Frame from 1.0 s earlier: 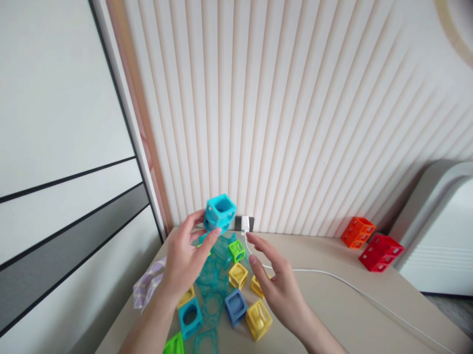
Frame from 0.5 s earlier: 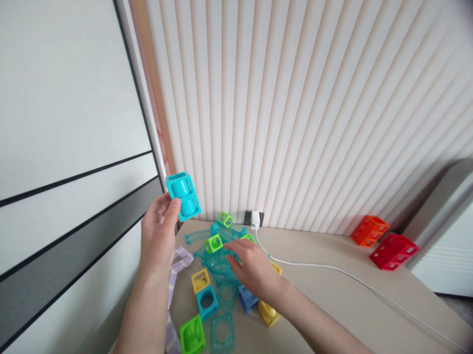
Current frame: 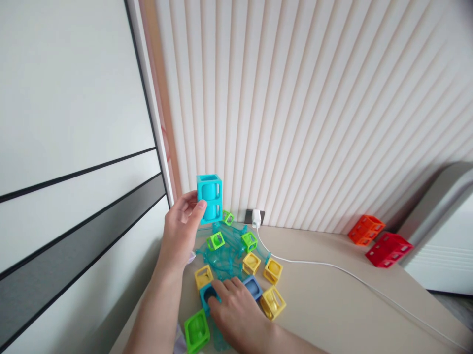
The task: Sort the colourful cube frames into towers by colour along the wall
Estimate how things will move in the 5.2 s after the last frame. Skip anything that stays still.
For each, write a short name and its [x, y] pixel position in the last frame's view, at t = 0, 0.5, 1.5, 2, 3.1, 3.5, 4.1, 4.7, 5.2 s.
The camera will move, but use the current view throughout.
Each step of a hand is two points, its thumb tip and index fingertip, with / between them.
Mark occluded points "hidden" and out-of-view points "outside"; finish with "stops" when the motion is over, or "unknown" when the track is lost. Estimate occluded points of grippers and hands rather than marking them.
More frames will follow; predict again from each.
teal two-cube stack: [210, 199] [222, 202] [246, 233] [247, 233] [250, 238] [251, 240] [274, 252] stops
teal cube frame: [208, 297] [218, 286] [243, 277] [252, 266] [282, 254] [287, 230] [292, 231] [283, 230] [284, 234]
green cube frame: [197, 330] [209, 313] [234, 293] [222, 327] stops
left hand: [206, 201]/[203, 194] [219, 204]/[216, 197] [245, 225]/[241, 230] [246, 225]/[241, 233] unknown
right hand: [210, 310]/[216, 307] [225, 299]/[220, 295] [245, 276]/[241, 275] [256, 264]/[253, 265] [287, 241]/[279, 250] [295, 230]/[286, 231] [295, 232]/[288, 225] [292, 242]/[289, 214] [292, 250]/[285, 219]

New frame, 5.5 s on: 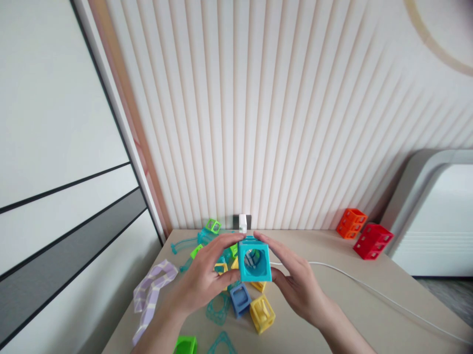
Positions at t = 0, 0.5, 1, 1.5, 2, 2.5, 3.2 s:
teal two-cube stack: [250, 241] [246, 240] [250, 243] [246, 243] [250, 268] [241, 273] [247, 273]
teal cube frame: [254, 262] [254, 262] [256, 264] [254, 262] [251, 238] stops
left hand: [239, 266]/[243, 239] [239, 267]/[242, 242] [240, 268]/[243, 243] [239, 267]/[242, 241] [249, 252]/[247, 237] [242, 243]/[241, 240] [246, 248]/[242, 251]
right hand: [265, 268]/[260, 236] [264, 265]/[256, 236] [259, 274]/[254, 240] [259, 269]/[253, 240] [257, 252]/[247, 237] [257, 244]/[244, 244] [254, 254]/[245, 242]

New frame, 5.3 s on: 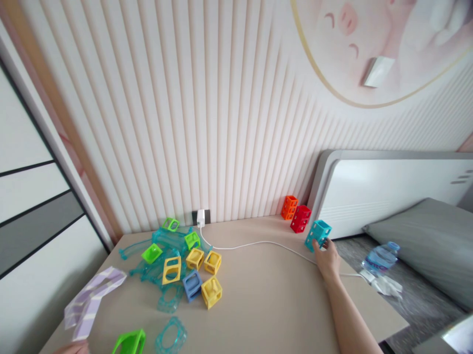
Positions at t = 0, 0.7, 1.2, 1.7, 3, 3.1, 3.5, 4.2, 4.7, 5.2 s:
green cube frame: [129, 344] [129, 344] [129, 344] outside [157, 234] [152, 233] [146, 243] [147, 288] [153, 289] [145, 295]
yellow cube frame: [171, 269] [171, 269] [171, 269] [171, 269] [171, 269] [171, 269] [171, 269] [174, 269] [179, 259] [183, 244]
right hand: [314, 240]/[320, 239] [311, 241]/[325, 237] [311, 242]/[323, 239] [306, 246]/[310, 234] [205, 230]/[200, 228] [201, 229]/[195, 228] [203, 241]/[199, 239] [180, 266]/[178, 267] [190, 253]/[187, 257] [190, 239]/[188, 244]

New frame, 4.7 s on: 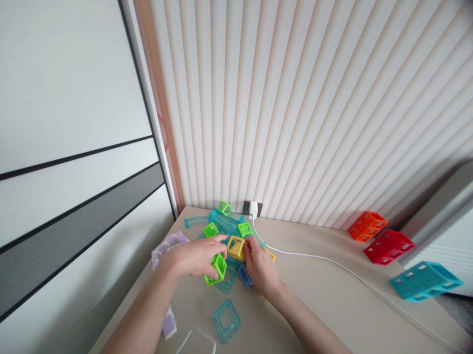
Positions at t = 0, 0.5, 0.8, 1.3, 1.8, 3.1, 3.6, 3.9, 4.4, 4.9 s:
green cube frame: [216, 269] [208, 271] [200, 276] [204, 279] [204, 279] [204, 280] [224, 259] [249, 240] [273, 223] [272, 240]
green cube frame: [211, 231] [211, 231] [211, 231] [211, 231] [211, 231] [210, 232] [211, 232] [213, 232] [247, 226] [250, 234]
yellow cube frame: [236, 248] [248, 237] [245, 245] [256, 243] [245, 253] [251, 257] stops
left hand: [211, 279]/[222, 265] [204, 278]/[213, 261] [197, 285]/[204, 270] [203, 278]/[212, 255] [206, 232]/[208, 224] [205, 234]/[212, 224] [206, 236]/[215, 219] [209, 237]/[218, 220] [236, 231]/[255, 214] [239, 235]/[259, 221]
right hand: [246, 245]/[241, 247] [253, 233]/[248, 236] [251, 239]/[248, 240] [263, 239]/[255, 236] [253, 251]/[242, 248] [208, 290]/[208, 285] [230, 261]/[229, 261] [254, 238]/[251, 242] [278, 227]/[271, 227] [279, 246]/[273, 216]

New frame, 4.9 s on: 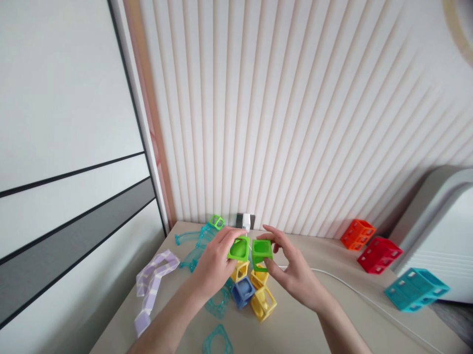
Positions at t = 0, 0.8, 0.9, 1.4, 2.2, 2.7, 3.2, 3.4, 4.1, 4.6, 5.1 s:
green cube frame: [262, 254] [264, 254] [266, 256] [265, 265] [261, 252] [256, 254] [255, 255] [268, 254] [266, 273] [262, 266] [259, 267]
green cube frame: [239, 249] [241, 254] [242, 256] [245, 260] [237, 252] [235, 251] [234, 251] [232, 252] [245, 268] [240, 262] [239, 262]
left hand: [228, 250]/[247, 234] [234, 257]/[248, 246] [234, 256]/[250, 246] [239, 257]/[254, 248] [226, 252]/[242, 243] [226, 258]/[243, 239] [223, 249]/[241, 241] [223, 244]/[239, 241] [244, 257]/[256, 256] [240, 251]/[249, 249] [239, 254]/[249, 248]
right hand: [269, 259]/[262, 228] [262, 247]/[256, 235] [263, 247]/[256, 237] [259, 254]/[251, 245] [258, 259]/[261, 228] [266, 262]/[249, 255] [258, 268]/[255, 245] [275, 243]/[264, 253] [262, 246]/[259, 264] [261, 248]/[249, 249] [252, 264]/[247, 248]

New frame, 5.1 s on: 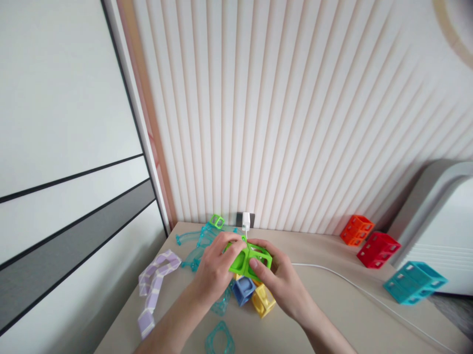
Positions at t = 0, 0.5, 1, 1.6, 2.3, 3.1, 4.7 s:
green cube frame: [258, 264] [257, 267] [212, 222] [209, 215] [233, 226] [248, 229] [248, 254]
green cube frame: [238, 260] [240, 271] [191, 229] [192, 224] [219, 231] [233, 240] [238, 282]
green cube frame: hidden hidden [239, 243] [239, 242] [249, 237] [256, 254] [271, 272]
left hand: [238, 251]/[247, 245] [244, 260]/[255, 249] [188, 224]/[200, 214] [189, 230]/[195, 210] [227, 233]/[225, 223] [245, 245]/[240, 228] [255, 271]/[250, 240]
right hand: [250, 260]/[246, 246] [249, 262]/[243, 248] [249, 238]/[243, 235] [244, 249]/[236, 234] [258, 245]/[252, 222] [268, 257]/[255, 250] [275, 282]/[266, 276]

